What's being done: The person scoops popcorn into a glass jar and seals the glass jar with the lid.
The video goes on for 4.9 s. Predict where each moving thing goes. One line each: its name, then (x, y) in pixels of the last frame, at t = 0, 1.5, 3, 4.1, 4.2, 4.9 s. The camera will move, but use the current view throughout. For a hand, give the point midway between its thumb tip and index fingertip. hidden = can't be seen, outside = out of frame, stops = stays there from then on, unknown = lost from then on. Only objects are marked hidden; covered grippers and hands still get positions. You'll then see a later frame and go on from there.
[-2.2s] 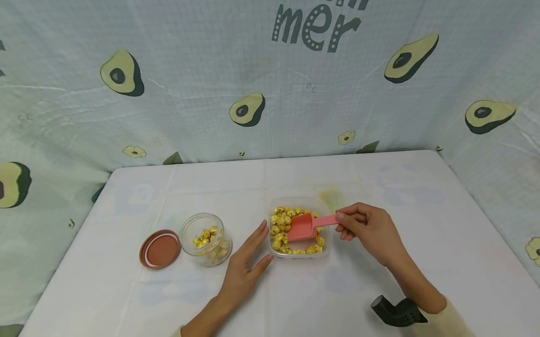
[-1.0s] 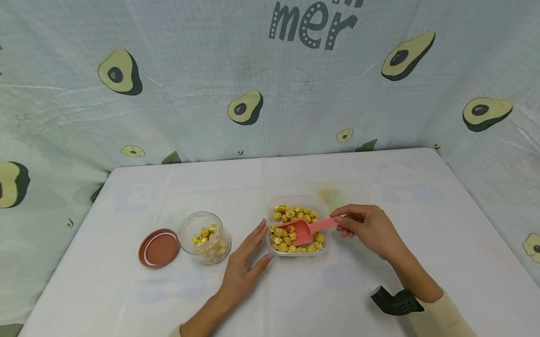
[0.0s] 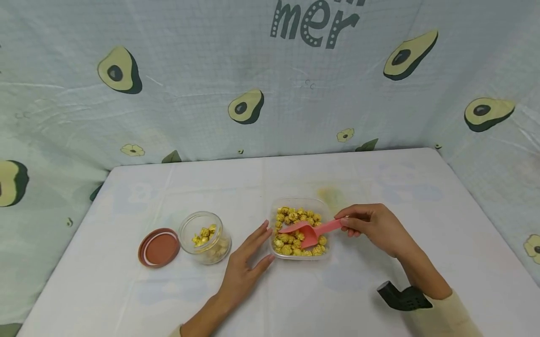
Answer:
pink plastic scoop: (312, 232) (308, 234) (303, 215) (229, 207) (226, 207) (219, 209)
left hand: (270, 244) (269, 244) (261, 255) (192, 241) stops
right hand: (333, 222) (333, 223) (335, 207) (262, 190) (258, 190) (235, 187)

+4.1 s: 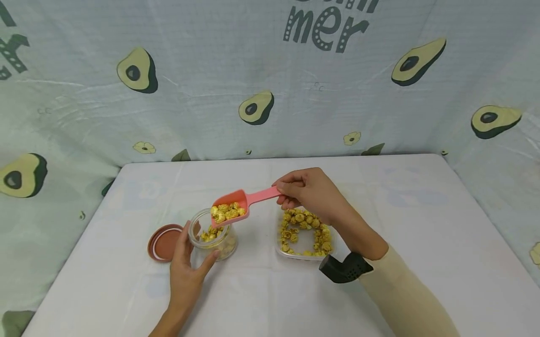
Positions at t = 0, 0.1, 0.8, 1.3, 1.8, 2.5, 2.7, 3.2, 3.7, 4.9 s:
pink plastic scoop: (240, 203) (237, 203) (231, 204) (248, 204) (288, 210) (331, 217) (330, 222) (325, 228) (325, 231) (308, 236)
left hand: (201, 236) (202, 236) (202, 236) (201, 236) (195, 240) (187, 241) (194, 248) (266, 247) (280, 237) (279, 237)
right hand: (272, 188) (268, 187) (247, 183) (271, 184) (307, 192) (328, 196) (322, 201) (331, 207) (338, 209) (334, 229)

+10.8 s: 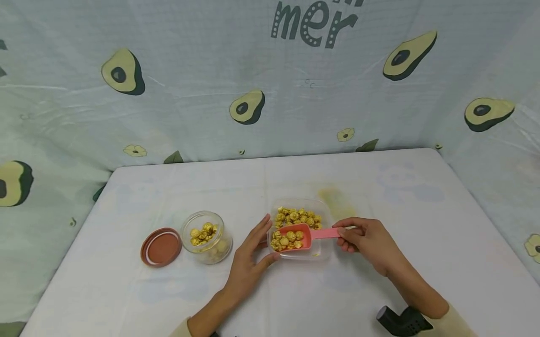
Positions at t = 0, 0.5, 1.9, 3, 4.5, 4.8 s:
pink plastic scoop: (305, 236) (310, 236) (272, 205) (217, 206) (323, 238) (322, 239)
left hand: (273, 239) (273, 240) (192, 233) (195, 231) (240, 242) (268, 233)
right hand: (332, 228) (336, 227) (308, 197) (230, 187) (336, 226) (336, 229)

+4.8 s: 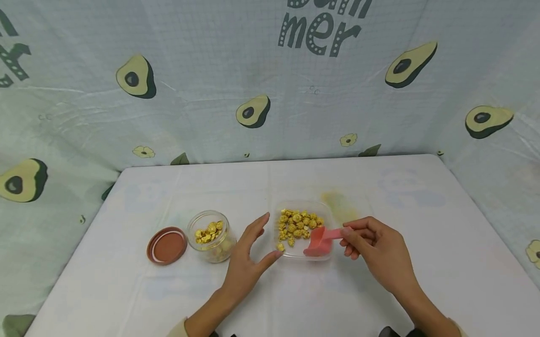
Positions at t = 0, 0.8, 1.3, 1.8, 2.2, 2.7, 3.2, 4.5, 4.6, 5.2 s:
pink plastic scoop: (324, 240) (311, 228) (303, 220) (306, 235) stops
right hand: (338, 230) (332, 234) (329, 214) (329, 218) (330, 221) stops

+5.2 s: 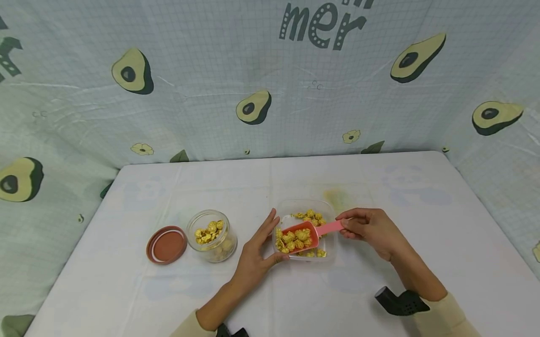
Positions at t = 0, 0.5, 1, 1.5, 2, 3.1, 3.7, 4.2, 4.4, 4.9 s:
pink plastic scoop: (310, 235) (310, 235) (312, 232) (318, 226) (313, 213) (245, 203) (234, 206) (229, 204) (231, 204) (275, 199)
left hand: (281, 237) (281, 238) (281, 237) (281, 238) (277, 241) (204, 230) (204, 231) (203, 232) (203, 232) (190, 232)
right hand: (337, 220) (336, 222) (340, 220) (346, 216) (345, 203) (280, 186) (258, 181) (245, 181) (252, 182) (306, 176)

